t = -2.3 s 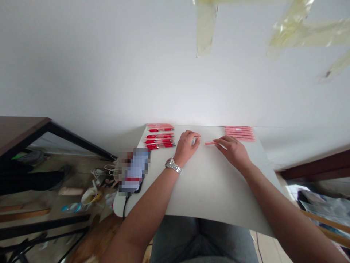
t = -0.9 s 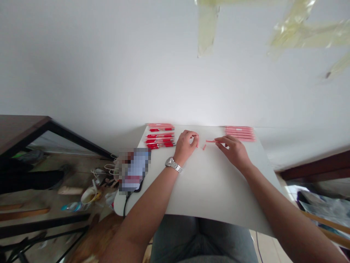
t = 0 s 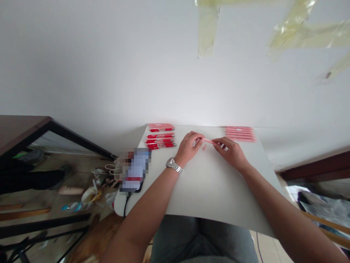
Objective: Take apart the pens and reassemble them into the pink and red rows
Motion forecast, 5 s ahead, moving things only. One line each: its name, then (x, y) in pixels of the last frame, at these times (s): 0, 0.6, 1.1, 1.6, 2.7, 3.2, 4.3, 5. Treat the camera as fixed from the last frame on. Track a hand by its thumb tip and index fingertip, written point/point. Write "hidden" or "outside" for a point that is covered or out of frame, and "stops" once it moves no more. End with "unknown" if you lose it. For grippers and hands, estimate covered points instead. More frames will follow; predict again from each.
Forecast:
left hand: (203, 140)/(205, 138) (202, 139)/(204, 137) (204, 140)/(206, 140) (202, 139)/(204, 138) (194, 135)/(196, 135) stops

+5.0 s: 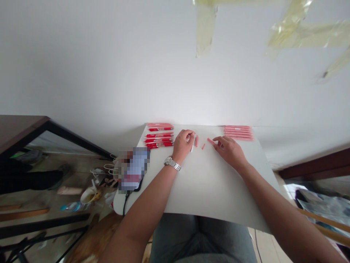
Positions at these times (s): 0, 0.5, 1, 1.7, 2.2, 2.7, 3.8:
left hand: (193, 134)/(195, 135) (192, 134)/(193, 135) (192, 134)/(193, 137) (192, 134)/(193, 137) (192, 134)/(193, 136) (192, 135)/(194, 137) (203, 141)/(203, 138)
right hand: (214, 144)/(213, 141) (214, 143)/(214, 143) (219, 138)/(224, 145) (216, 142)/(218, 144) (213, 145)/(215, 144) (213, 144)/(217, 146) (217, 144)/(218, 143)

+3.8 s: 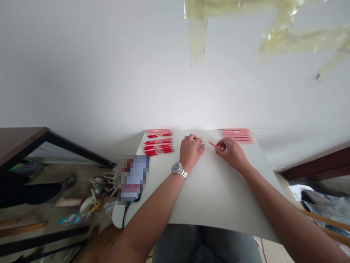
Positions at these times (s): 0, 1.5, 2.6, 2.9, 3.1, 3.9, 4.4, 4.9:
small pink pen plunger: (203, 152) (203, 152) (203, 152) (203, 152) (203, 152) (204, 150) (204, 149) (199, 140)
left hand: (203, 145)/(202, 143) (203, 145)/(204, 144) (204, 146)/(206, 144) (202, 145)/(204, 142) (200, 145)/(203, 143) (205, 152)/(201, 151) (204, 150)/(202, 150) (199, 142)/(199, 144)

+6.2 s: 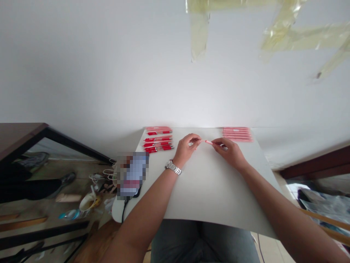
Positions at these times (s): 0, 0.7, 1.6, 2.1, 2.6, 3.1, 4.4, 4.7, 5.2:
pink pen barrel: (212, 144) (212, 145) (211, 145) (213, 142) (217, 140) (218, 140) (218, 140) (219, 139) (220, 138)
left hand: (201, 141)/(201, 141) (204, 143)/(204, 142) (204, 144)/(205, 141) (201, 141)/(202, 139) (193, 137)/(194, 137) stops
right hand: (214, 145)/(213, 144) (214, 147)/(212, 145) (213, 147)/(211, 146) (214, 145)/(214, 142) (216, 142)/(218, 141) (217, 143)/(221, 133) (217, 142)/(221, 136) (219, 140)/(223, 134) (219, 139)/(223, 134)

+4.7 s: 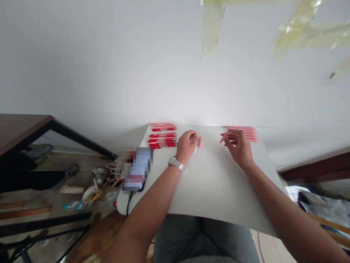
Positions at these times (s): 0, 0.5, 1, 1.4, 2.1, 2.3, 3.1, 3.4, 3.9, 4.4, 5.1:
pink pen barrel: (224, 137) (225, 136) (227, 135) (227, 136) (226, 136) (227, 136) (227, 137) (226, 138) (222, 138) (218, 140) (217, 141)
white pen refill: (196, 145) (196, 145) (196, 145) (196, 145) (196, 145) (196, 144) (196, 139) (197, 136) (197, 137) (199, 136) (197, 133)
left hand: (196, 135)/(198, 137) (196, 135)/(198, 136) (196, 135)/(198, 137) (196, 135)/(198, 137) (197, 136)/(198, 137) (196, 140)/(197, 140) (195, 139)/(193, 142) (199, 138)/(195, 140) (196, 135)/(195, 138) (199, 133)/(196, 137) (197, 131)/(193, 133)
right hand: (224, 138)/(228, 132) (224, 138)/(228, 133) (228, 137)/(233, 132) (226, 137)/(231, 132) (226, 138)/(228, 128) (226, 138)/(228, 129) (226, 138)/(227, 129) (225, 139)/(227, 129) (221, 141)/(224, 133) (217, 144)/(219, 137) (217, 145)/(218, 137)

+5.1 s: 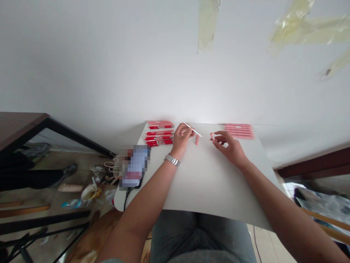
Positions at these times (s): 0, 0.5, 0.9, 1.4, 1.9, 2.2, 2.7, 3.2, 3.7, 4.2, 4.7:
white pen refill: (194, 130) (195, 129) (198, 130) (200, 132) (203, 135) (206, 136) (207, 137) (206, 136) (207, 136) (209, 135) (210, 134)
left hand: (194, 128)/(190, 130) (194, 127)/(191, 130) (195, 128)/(192, 131) (199, 131)/(195, 132) (202, 134)/(200, 134) (204, 135)/(204, 136) (204, 136)/(205, 137) (204, 136)/(206, 137) (204, 136)/(206, 136) (202, 134)/(202, 134) (193, 134)/(196, 132)
right hand: (214, 142)/(215, 135) (213, 142)/(213, 139) (213, 142)/(212, 139) (213, 143)/(212, 140) (213, 143)/(211, 140) (213, 144)/(211, 141) (213, 143)/(211, 141) (214, 142)/(211, 140) (214, 142)/(212, 139) (216, 141)/(213, 138) (217, 140)/(214, 137)

